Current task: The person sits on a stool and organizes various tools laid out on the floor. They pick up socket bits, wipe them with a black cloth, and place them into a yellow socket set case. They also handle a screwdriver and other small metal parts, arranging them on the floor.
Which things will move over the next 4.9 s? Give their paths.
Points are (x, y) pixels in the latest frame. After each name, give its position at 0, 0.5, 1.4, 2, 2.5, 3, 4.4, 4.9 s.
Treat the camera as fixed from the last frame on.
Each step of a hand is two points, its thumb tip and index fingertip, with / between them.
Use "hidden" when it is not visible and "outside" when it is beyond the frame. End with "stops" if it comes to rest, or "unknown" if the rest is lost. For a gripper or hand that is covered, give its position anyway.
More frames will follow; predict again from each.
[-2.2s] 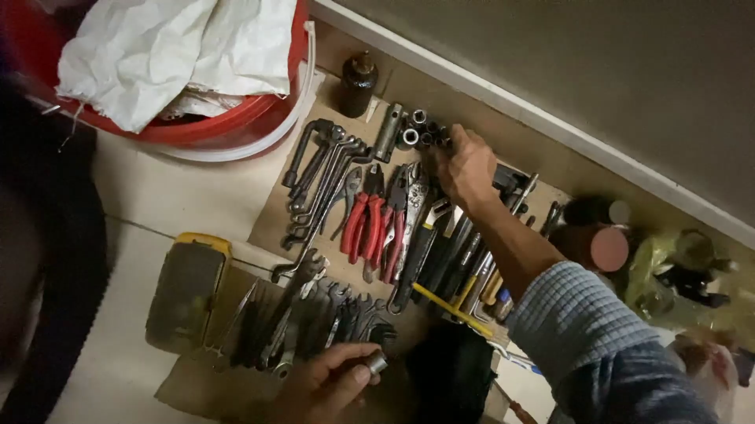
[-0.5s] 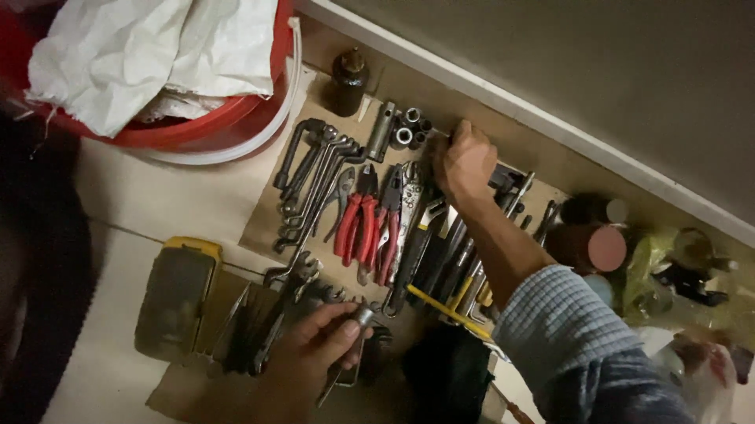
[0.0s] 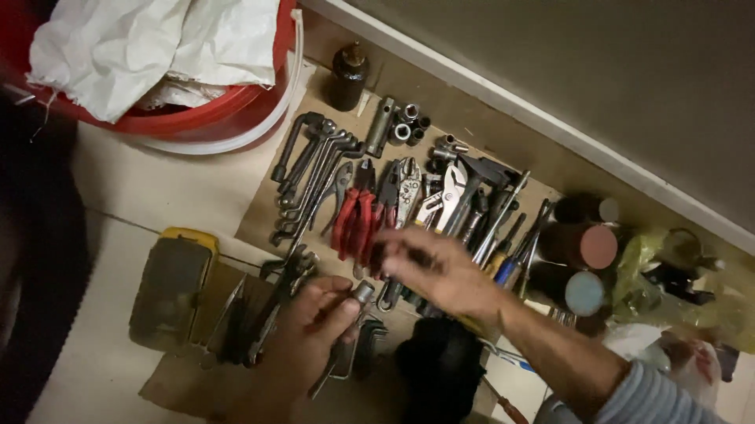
short chrome socket: (362, 292) (391, 223) (433, 126) (424, 123) stops
tapered chrome socket: (444, 153) (444, 153) (444, 153) (444, 153) (440, 148) (446, 148) (403, 238) (409, 243)
left hand: (351, 311)/(349, 292) (365, 311)/(364, 290) (343, 333)/(346, 323) (347, 341)/(350, 333) (346, 345)/(350, 334) (357, 341)/(360, 333) (419, 255)/(404, 221) (427, 249)/(414, 226)
right hand: (391, 266)/(374, 241) (410, 235)/(397, 231) (458, 143)/(442, 107) (453, 153)/(454, 147) (451, 160)/(444, 147) (451, 162)/(452, 153) (421, 237)/(416, 213) (419, 249)/(399, 221)

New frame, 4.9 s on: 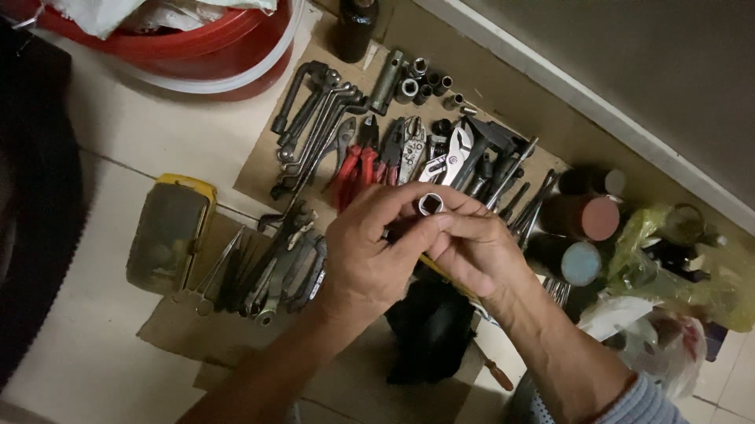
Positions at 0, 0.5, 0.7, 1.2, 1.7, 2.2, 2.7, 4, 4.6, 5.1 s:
tapered chrome socket: (431, 205) (421, 200) (422, 199) (420, 199) (422, 201) (450, 95) (442, 79) (454, 78) stops
small chrome socket: (453, 101) (453, 101) (453, 101) (453, 101) (453, 101) hidden hidden (472, 102) (437, 190) (410, 292)
left hand: (445, 216)/(434, 189) (407, 215)/(410, 184) (412, 217)/(411, 184) (412, 217)/(407, 181) (422, 223)/(416, 189) (370, 264)/(376, 245) (345, 275)/(349, 257) (347, 280)/(352, 268) (385, 259)/(385, 227) (392, 301)/(400, 294)
right hand: (433, 217)/(414, 186) (430, 214)/(435, 183) (432, 210)/(436, 179) (427, 211)/(434, 182) (428, 206)/(429, 178) (457, 110)/(455, 100) (423, 109)/(441, 99) (482, 115)/(484, 95) (448, 202)/(443, 184) (431, 307)/(438, 287)

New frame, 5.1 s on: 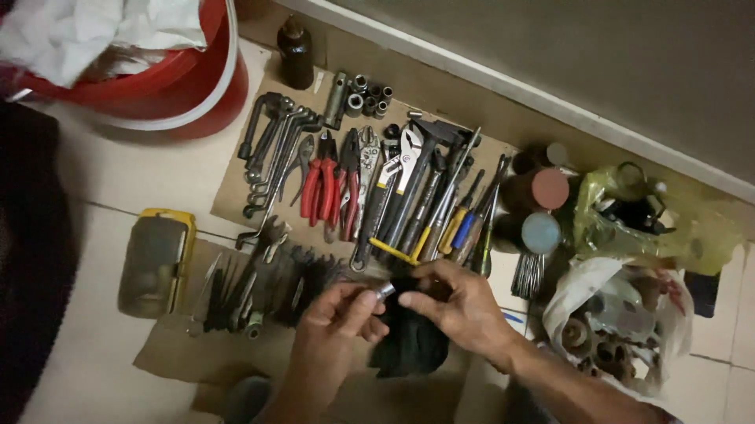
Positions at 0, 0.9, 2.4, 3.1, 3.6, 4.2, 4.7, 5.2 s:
small chrome socket: (383, 291) hidden hidden hidden hidden hidden (421, 136) (398, 105)
black cloth: (409, 333) (428, 341) (440, 330) (439, 340) (438, 331) (405, 360) (398, 349) (398, 349)
left hand: (367, 301)/(376, 295) (416, 346)/(419, 343) (422, 347)/(425, 308) (412, 345)/(412, 319) (410, 334)/(414, 330) (395, 336)/(388, 330) (361, 352)/(360, 335) (338, 346)/(338, 332)
right hand: (408, 303)/(413, 284) (446, 371)/(431, 344) (450, 359)/(435, 324) (447, 360)/(440, 328) (441, 362)/(441, 330) (408, 343)/(389, 313) (414, 146)/(417, 130) (407, 120)/(401, 106)

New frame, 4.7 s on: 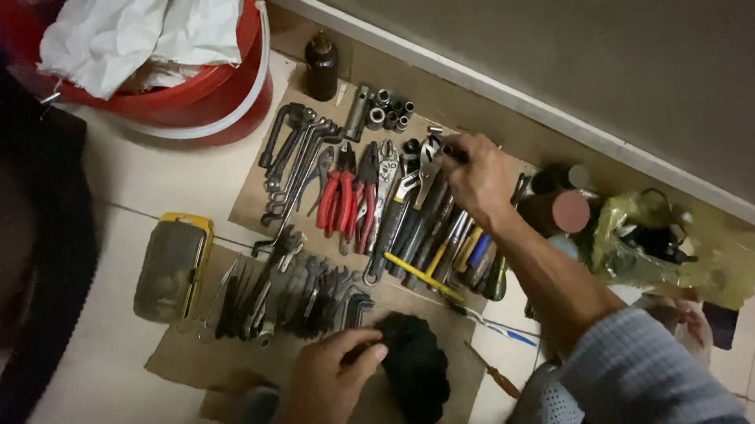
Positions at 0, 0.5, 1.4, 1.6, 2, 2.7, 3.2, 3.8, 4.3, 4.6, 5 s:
small chrome socket: (448, 148) (425, 120) stops
black socket: (412, 146) (412, 146) (412, 146) (412, 146) (413, 144) (399, 160) (419, 278) (415, 311) hidden hidden hidden
black cloth: (414, 363) (414, 363) (414, 363) (414, 363) (414, 363) (414, 363) (414, 363) (429, 354) (416, 336) (432, 330) (444, 327)
left hand: (378, 357)/(376, 341) (353, 351)/(353, 338) (355, 350)/(360, 339) (356, 350)/(360, 342) (361, 351)/(364, 341) (382, 280)/(386, 269) (408, 270)/(417, 268) (386, 304)/(392, 301) (398, 344)/(403, 327) (415, 351)/(410, 328) (430, 346)/(431, 321)
right hand: (440, 158)/(443, 143) (432, 134)/(428, 121) (444, 143)/(450, 139) (444, 144)/(445, 139) (421, 153)/(425, 150) (431, 187)/(417, 164) (429, 297)/(419, 247) (466, 360)/(454, 345) (440, 345)/(435, 326) (448, 320)/(434, 310) (464, 306)/(448, 299)

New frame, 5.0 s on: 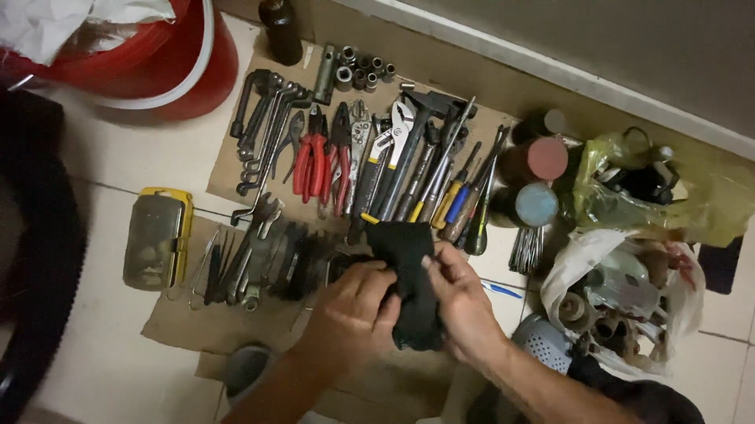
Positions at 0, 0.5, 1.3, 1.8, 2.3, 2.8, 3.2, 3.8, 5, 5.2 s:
black socket: hidden hidden (368, 258) (362, 258) (355, 258) (349, 258) (368, 284) (387, 138) (382, 104) (386, 99)
black cloth: (408, 283) (410, 284) (411, 300) (402, 298) (412, 290) (402, 333) (414, 342) stops
left hand: (391, 301)/(391, 277) (383, 293)/(396, 282) (368, 277)/(369, 247) (369, 280)/(367, 248) (382, 287)/(387, 257) (350, 271)/(354, 241) (360, 295)/(371, 271) (340, 297)/(347, 285) (326, 305)/(331, 297) (327, 310)/(331, 300)
right hand: (426, 262)/(411, 256) (432, 278)/(412, 261) (432, 275)/(418, 272) (398, 291)/(401, 273) (411, 289)/(397, 270) (396, 327)/(392, 311) (378, 309)/(359, 268) (402, 142)/(401, 131) (386, 122)/(402, 105) (402, 120)/(411, 111)

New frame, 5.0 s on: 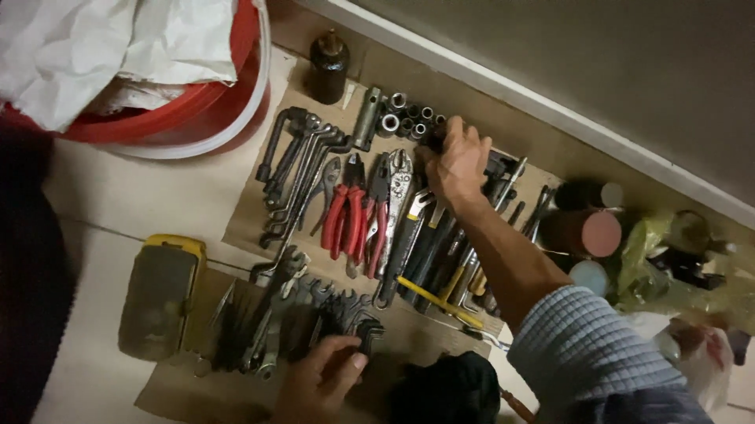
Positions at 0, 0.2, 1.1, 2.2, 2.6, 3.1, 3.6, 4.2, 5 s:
small metal bit: hidden hidden hidden (437, 192) (458, 385) outside (469, 390) hidden hidden
black cloth: (448, 390) (448, 390) (448, 390) (448, 390) (448, 390) (456, 367) (470, 388) (471, 385) (476, 394)
left hand: (356, 364)/(358, 348) (357, 367)/(357, 349) (356, 370)/(355, 353) (376, 342)/(383, 329) (438, 366)/(447, 365) outside/(453, 414) (443, 385)/(450, 375) outside outside
right hand: (424, 151)/(445, 134) (442, 150)/(454, 142) (445, 135)/(464, 142) (449, 198)/(453, 186) (462, 394)/(460, 376) outside/(475, 410) outside/(514, 412) outside/(514, 422) outside

